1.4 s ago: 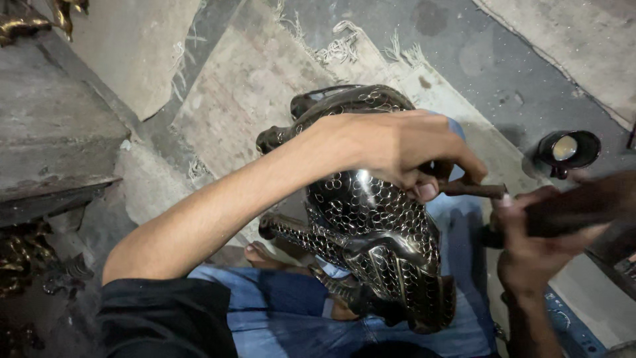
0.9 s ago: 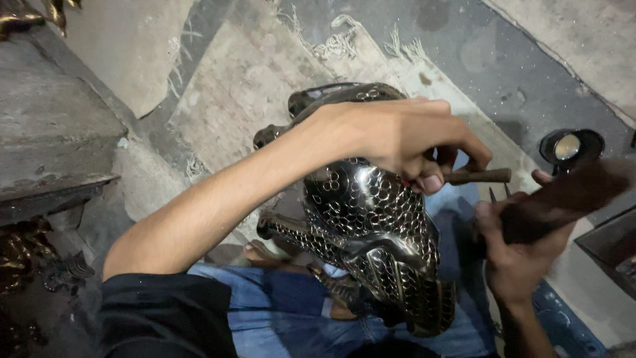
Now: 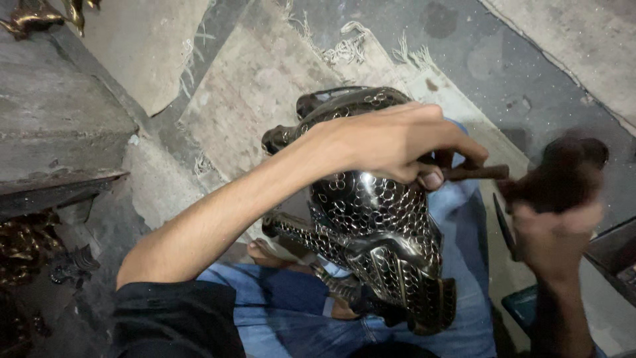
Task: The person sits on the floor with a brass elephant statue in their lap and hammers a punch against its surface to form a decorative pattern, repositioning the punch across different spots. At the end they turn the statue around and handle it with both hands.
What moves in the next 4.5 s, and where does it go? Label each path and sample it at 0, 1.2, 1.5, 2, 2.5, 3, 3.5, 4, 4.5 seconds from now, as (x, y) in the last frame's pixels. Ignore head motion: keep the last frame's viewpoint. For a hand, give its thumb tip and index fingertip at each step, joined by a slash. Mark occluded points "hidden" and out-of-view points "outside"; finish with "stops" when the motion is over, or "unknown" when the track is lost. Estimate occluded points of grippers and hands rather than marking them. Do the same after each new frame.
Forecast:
metal punch with red band: (463, 174) (423, 132) (419, 132) (396, 139) (428, 133) (447, 145) (451, 157) (417, 132) (418, 129)
flat wooden mallet stick: (558, 181) (576, 35) (513, 31) (401, 67) (527, 120) (576, 122) (529, 149) (520, 136) (550, 49)
left hand: (452, 182)/(490, 154) (400, 145)/(423, 117) (397, 152)/(417, 124) (386, 161)/(399, 134) (420, 155)/(438, 130) (422, 161)/(457, 126) (425, 170)/(459, 143) (401, 149)/(430, 109) (389, 145)/(424, 114)
right hand: (513, 183)/(561, 159) (509, 77)/(569, 3) (449, 77)/(459, 6) (438, 90)/(399, 17) (480, 157)/(524, 100) (515, 145)/(571, 92) (508, 173)/(550, 137) (472, 161)/(516, 125) (469, 100)/(513, 41)

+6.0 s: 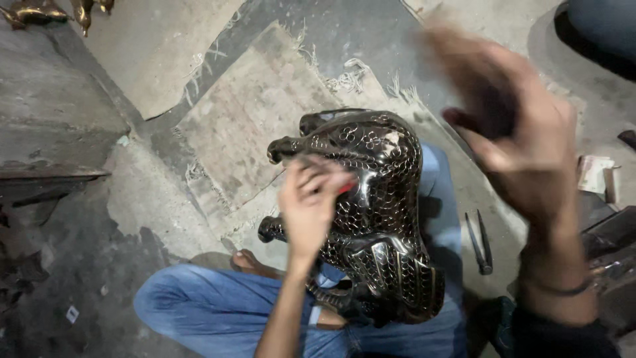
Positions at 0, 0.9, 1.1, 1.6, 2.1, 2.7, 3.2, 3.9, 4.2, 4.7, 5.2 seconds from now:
dark engraved brass elephant statue: (368, 211) (372, 210) (372, 212) (361, 217) (354, 226) (368, 216) (354, 224) (333, 232) (320, 255) stops
metal punch with red band: (323, 171) (225, 220) (223, 223) (229, 224) (253, 216) (245, 220) (249, 214) (234, 228) (231, 298) (204, 266) (314, 197)
flat wooden mallet stick: (475, 85) (467, 149) (464, 150) (478, 165) (442, 204) (478, 163) (476, 210) (478, 198) (417, 180) (443, 164) (480, 149)
left hand: (340, 175)/(327, 160) (235, 219)/(220, 215) (234, 220)/(219, 216) (218, 205)/(223, 202) (253, 197)/(265, 203) (224, 193)/(250, 202) (242, 194)/(250, 191) (245, 222)/(246, 226) (239, 279)/(238, 285) (218, 253)/(209, 250) (327, 211)/(318, 190)
right hand: (454, 115)/(476, 49) (436, 166)/(451, 153) (432, 164)/(447, 152) (439, 173)/(456, 156) (419, 235)/(448, 216) (450, 198)/(478, 168) (445, 231)/(461, 208) (441, 223)/(458, 198) (399, 215)/(403, 179) (419, 194)/(436, 144) (445, 181)/(460, 175)

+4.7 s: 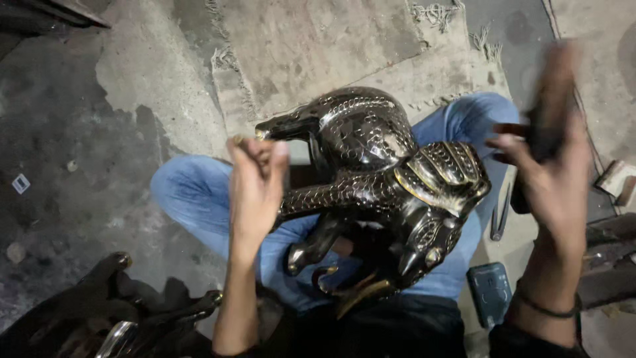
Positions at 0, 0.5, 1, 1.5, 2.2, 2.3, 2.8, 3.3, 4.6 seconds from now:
metal punch with red band: (258, 155) (396, 118) (397, 123) (408, 119) (425, 128) (424, 128) (431, 134) (420, 117) (413, 116)
flat wooden mallet stick: (545, 119) (559, 121) (534, 81) (460, 87) (568, 78) (574, 88) (486, 124) (527, 101) (479, 61)
left hand: (281, 144)/(264, 141) (405, 136)/(404, 110) (399, 133)/(404, 114) (407, 135)/(410, 104) (413, 147)/(429, 110) (413, 147)/(432, 111) (414, 146)/(438, 118) (411, 142)/(429, 106) (405, 134)/(413, 102)
right hand: (505, 143)/(543, 97) (507, 145)/(523, 143) (500, 129)/(530, 119) (489, 124)/(484, 63) (504, 122)/(574, 71) (514, 119)/(602, 64) (500, 163)/(527, 113) (501, 150)/(540, 115) (479, 121)/(480, 59)

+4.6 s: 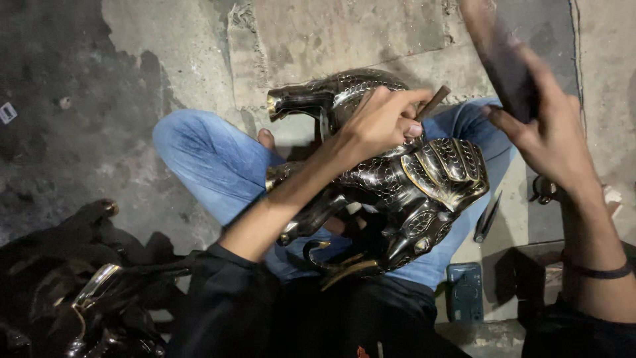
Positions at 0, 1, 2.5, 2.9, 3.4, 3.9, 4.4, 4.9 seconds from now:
metal punch with red band: (426, 109) (400, 113) (429, 116) (431, 118) (432, 118) (436, 134) (433, 125) (438, 132)
flat wooden mallet stick: (503, 65) (467, 51) (600, 100) (527, 94) (530, 92) (483, 125) (486, 135) (538, 119)
left hand: (415, 126)/(428, 95) (403, 122)/(399, 101) (416, 132)/(437, 99) (418, 138)/(439, 104) (416, 137)/(439, 106) (420, 143)/(445, 129) (421, 144)/(437, 130) (417, 142)/(442, 131)
right hand: (490, 124)/(505, 62) (483, 112)/(472, 59) (528, 143)/(589, 102) (499, 143)/(546, 73) (501, 174)/(520, 108) (481, 168)/(525, 106) (472, 192)/(512, 136) (495, 168)/(562, 127)

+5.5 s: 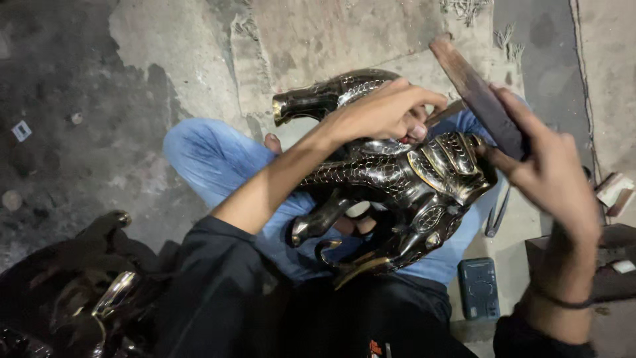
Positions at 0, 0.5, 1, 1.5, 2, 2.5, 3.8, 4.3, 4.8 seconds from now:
metal punch with red band: (437, 117) (419, 107) (401, 110) (387, 115) (379, 118) (423, 113) (437, 127) (435, 128) (439, 135)
flat wooden mallet stick: (481, 99) (462, 82) (444, 75) (427, 73) (448, 69) (522, 114) (483, 128) (489, 143) (550, 130)
left hand: (423, 131)/(448, 109) (406, 124)/(419, 92) (399, 118)/(398, 95) (396, 122)/(387, 110) (392, 120)/(387, 113) (411, 131)/(433, 98) (420, 134)/(446, 121) (419, 140)/(451, 124) (421, 143)/(451, 137)
right hand: (497, 147)/(519, 82) (492, 118)/(493, 57) (479, 103)/(459, 38) (470, 104)/(445, 50) (489, 113)/(470, 44) (487, 160)/(539, 120) (474, 174)/(517, 122) (464, 195)/(512, 146) (491, 175)/(553, 138)

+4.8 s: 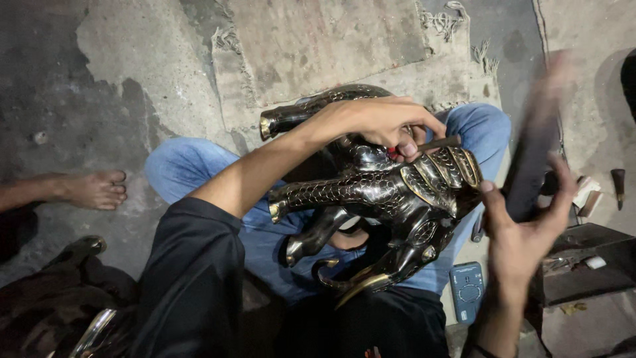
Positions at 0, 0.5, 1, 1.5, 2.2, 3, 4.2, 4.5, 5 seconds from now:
metal punch with red band: (427, 147) (424, 146) (420, 139) (414, 128) (378, 124) (367, 133) (342, 131) (353, 106) (416, 135)
flat wooden mallet stick: (535, 144) (501, 139) (493, 157) (504, 77) (410, 53) (368, 45) (458, 80) (533, 106) (530, 120)
left hand: (411, 156)/(439, 149) (410, 153)/(432, 148) (406, 144)/(432, 130) (403, 141)/(422, 117) (381, 133)/(375, 109) (380, 141)/(372, 140) (359, 137)/(354, 132) (368, 122)/(366, 103) (399, 137)/(432, 114)
right hand: (481, 187)/(538, 152) (459, 194)/(509, 138) (470, 178)/(504, 122) (470, 141)/(487, 86) (451, 118)/(419, 68) (416, 91)/(390, 15) (473, 145)/(490, 49) (482, 167)/(539, 133) (487, 179)/(540, 139)

